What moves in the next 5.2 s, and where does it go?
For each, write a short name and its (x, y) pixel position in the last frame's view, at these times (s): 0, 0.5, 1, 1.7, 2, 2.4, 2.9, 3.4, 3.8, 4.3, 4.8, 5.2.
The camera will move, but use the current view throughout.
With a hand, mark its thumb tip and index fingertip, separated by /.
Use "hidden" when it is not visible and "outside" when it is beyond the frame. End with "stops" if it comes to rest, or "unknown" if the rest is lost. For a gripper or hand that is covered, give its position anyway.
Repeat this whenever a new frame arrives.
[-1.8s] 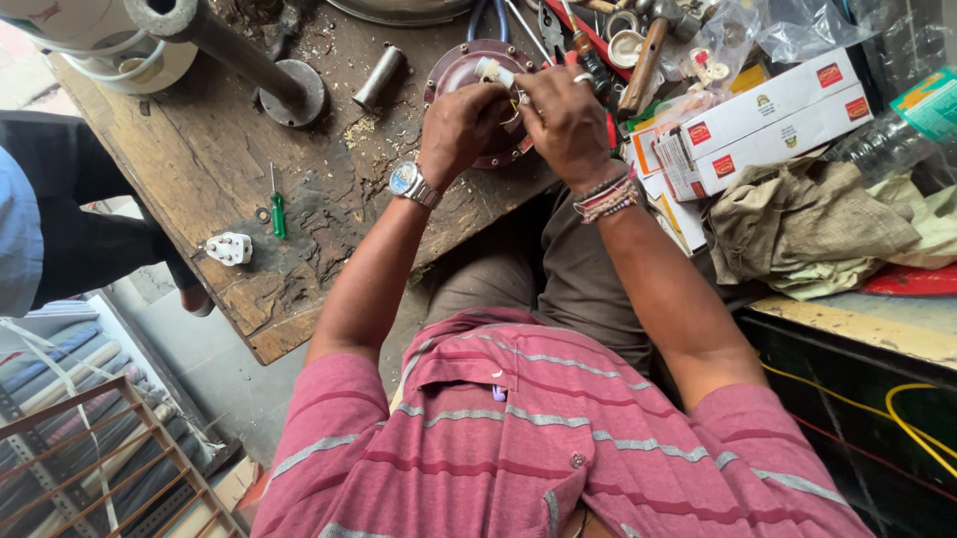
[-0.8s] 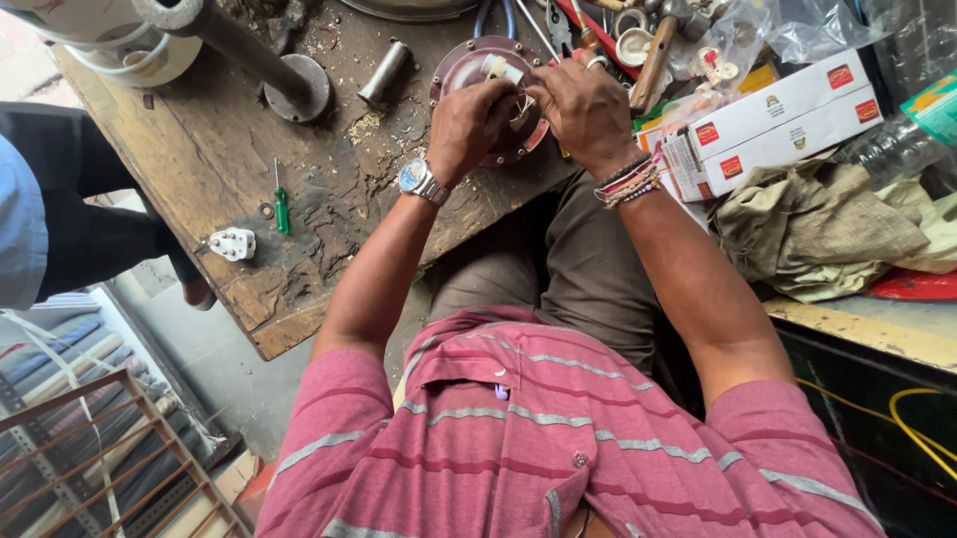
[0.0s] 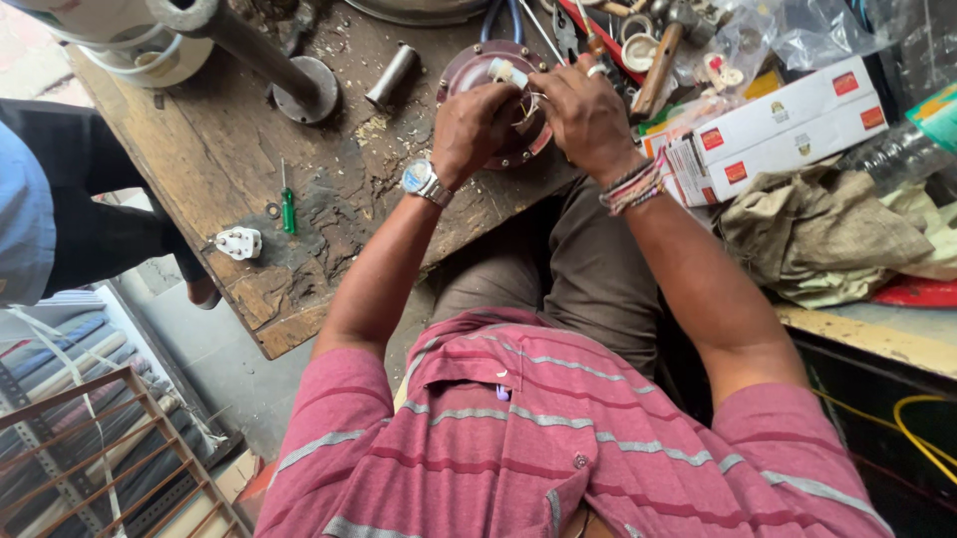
left hand: (515, 103)/(515, 97) (512, 105)/(513, 100) (516, 110)/(514, 103) (467, 86)/(457, 40) (488, 124)/(516, 47) (499, 123)/(498, 57) (494, 128)/(497, 68) (490, 125)/(488, 69) (485, 131)/(490, 71) (487, 128)/(491, 71) stops
right hand: (541, 100)/(534, 78) (548, 95)/(529, 92) (529, 110)/(530, 102) (556, 96)/(559, 79) (533, 110)/(537, 102) (538, 96)/(547, 97) (530, 88)/(522, 77) (517, 119)/(503, 107) (516, 115)/(514, 107) stops

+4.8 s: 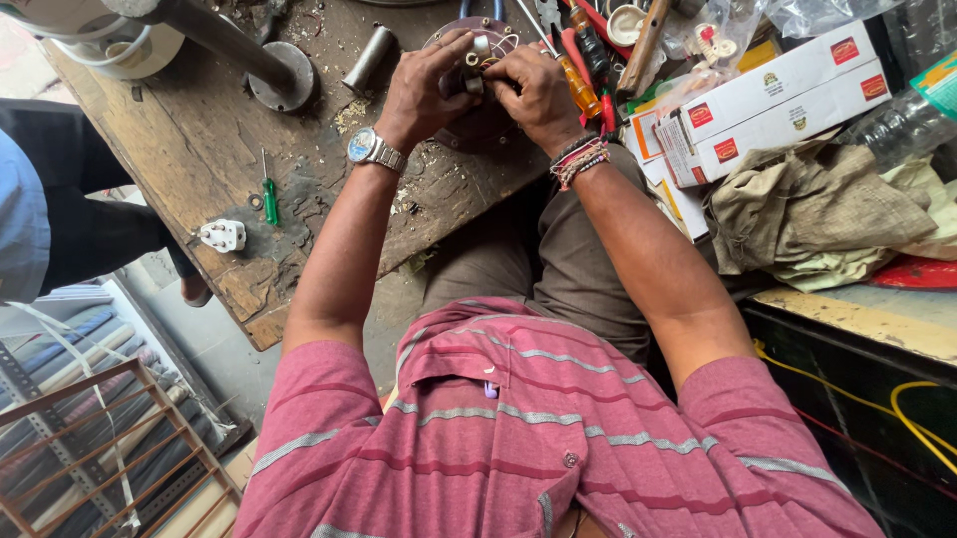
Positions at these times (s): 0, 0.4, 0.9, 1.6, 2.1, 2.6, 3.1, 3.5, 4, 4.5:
small green screwdriver: (269, 199) (269, 199) (269, 199) (238, 229) (391, 195) (400, 170) stops
yellow screwdriver: (545, 123) (545, 123) (545, 123) (545, 123) (545, 123) (568, 92) (591, 61) (604, 38) (550, 105) (543, 111)
left hand: (472, 99)/(470, 31) (475, 97)/(472, 31) (474, 108)/(457, 22) (217, 188)/(212, 185) (380, 166)/(347, 139) (478, 92)/(487, 9) (483, 74)/(487, 10) (479, 83)/(476, 18) (490, 73)/(504, 40) (492, 72)/(503, 41)
right hand: (492, 83)/(491, 72) (492, 82)/(489, 72) (506, 92)/(501, 63) (502, 184)/(494, 167) (542, 152)/(543, 131) (553, 121)/(557, 95) (597, 92)/(611, 85) (614, 69)/(627, 46) (535, 107)/(548, 87) (530, 111)/(542, 94)

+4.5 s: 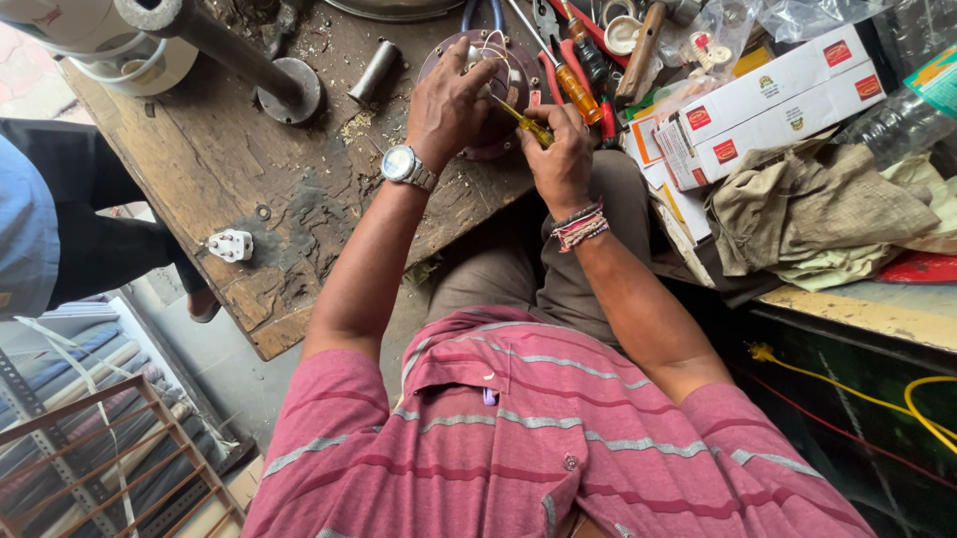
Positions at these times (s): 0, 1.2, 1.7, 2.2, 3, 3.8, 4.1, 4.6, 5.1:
yellow screwdriver: (532, 129) (519, 111) (537, 118) (507, 104) (527, 143) (519, 87) (517, 66) (528, 68) (527, 74)
left hand: (484, 93)/(493, 63) (491, 94)/(507, 58) (491, 93)/(508, 56) (477, 91)/(493, 61) (477, 95)/(466, 23) (493, 111)/(486, 98) (479, 106)/(487, 98) (475, 116)/(450, 67) (467, 117)/(447, 52)
right hand: (520, 129)/(531, 112) (517, 117)/(531, 113) (518, 117)/(539, 100) (514, 108)/(525, 113) (517, 127)/(519, 127) (500, 97)/(499, 85) (492, 94)/(500, 76) (494, 85)/(512, 64) (492, 86)/(514, 60)

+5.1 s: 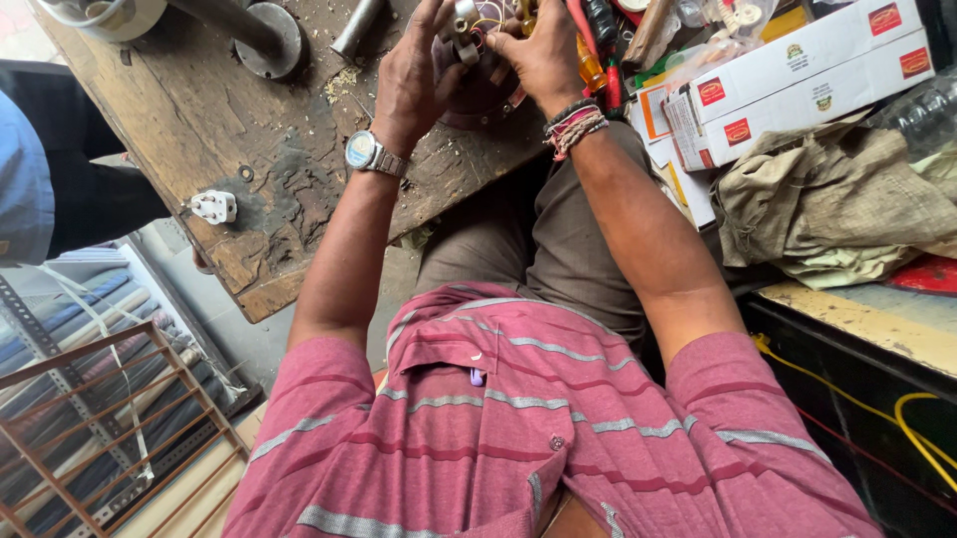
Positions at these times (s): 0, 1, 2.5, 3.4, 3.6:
yellow screwdriver: (528, 21) (526, 24) (519, 35) stops
left hand: (460, 68)/outside (455, 52)/outside (453, 59)/outside (449, 49)/outside (449, 52)/outside
right hand: (489, 33)/(513, 4) (489, 36)/(518, 5) (484, 35)/(521, 22) (483, 36)/(517, 20) (480, 44)/(512, 5)

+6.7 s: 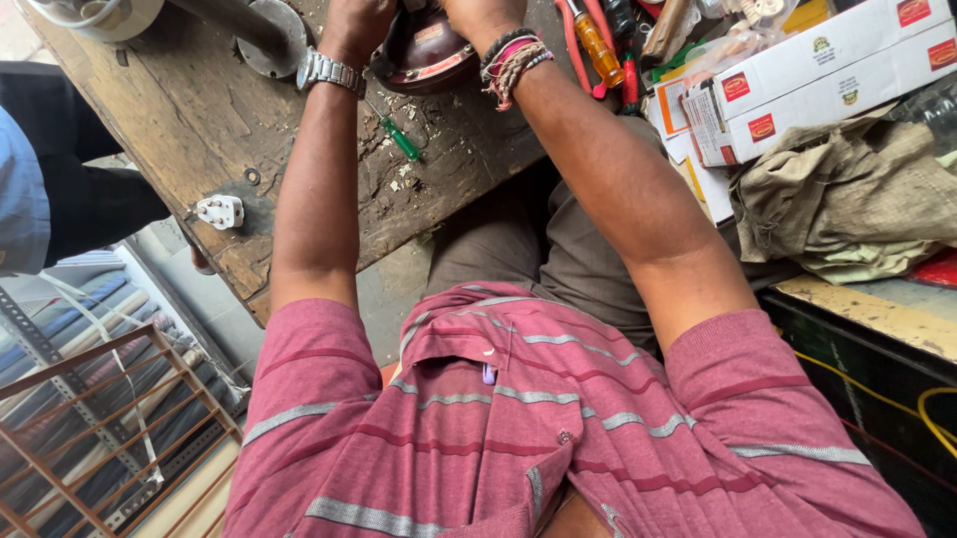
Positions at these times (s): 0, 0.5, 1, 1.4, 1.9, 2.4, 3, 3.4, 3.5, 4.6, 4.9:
maroon fan motor with capacitor and wires: (426, 37) (443, 43) (504, 15) (502, 11) (507, 0) (507, 1) outside outside outside (505, 3) outside
right hand: (430, 15)/(442, 17) outside outside outside outside outside outside outside outside outside unknown

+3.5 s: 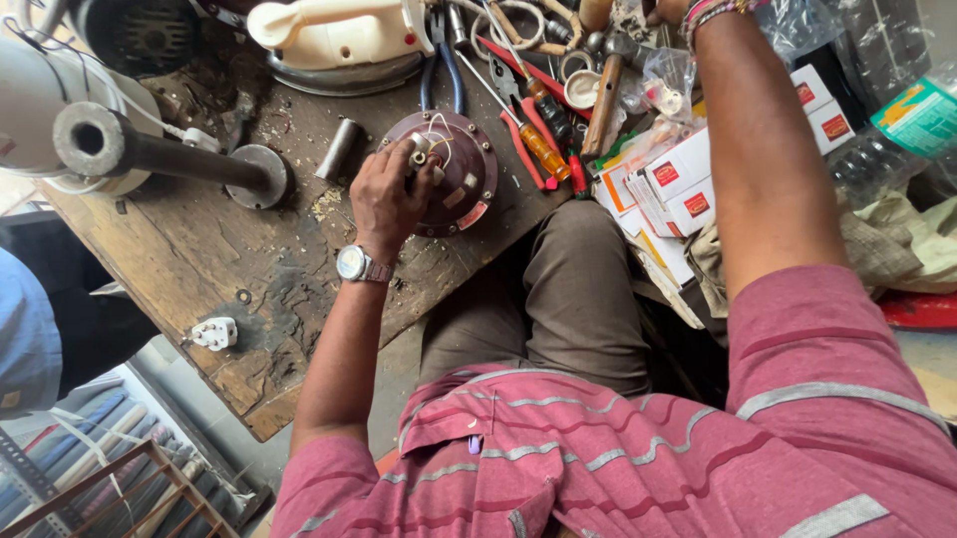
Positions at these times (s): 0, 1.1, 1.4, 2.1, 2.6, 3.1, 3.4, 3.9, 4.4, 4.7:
maroon fan motor with capacitor and wires: (437, 173) (438, 175) (428, 170) (429, 175) (428, 184) (419, 195) stops
yellow screwdriver: hidden hidden hidden (62, 301) (175, 300) (471, 219) (457, 231) (460, 225) (453, 218) (444, 208)
left hand: (431, 160)/(410, 137) (433, 162)/(411, 139) (422, 158)/(404, 140) (427, 161)/(407, 139) (424, 170)/(409, 147) (428, 203)/(388, 155) (422, 194)/(391, 155) stops

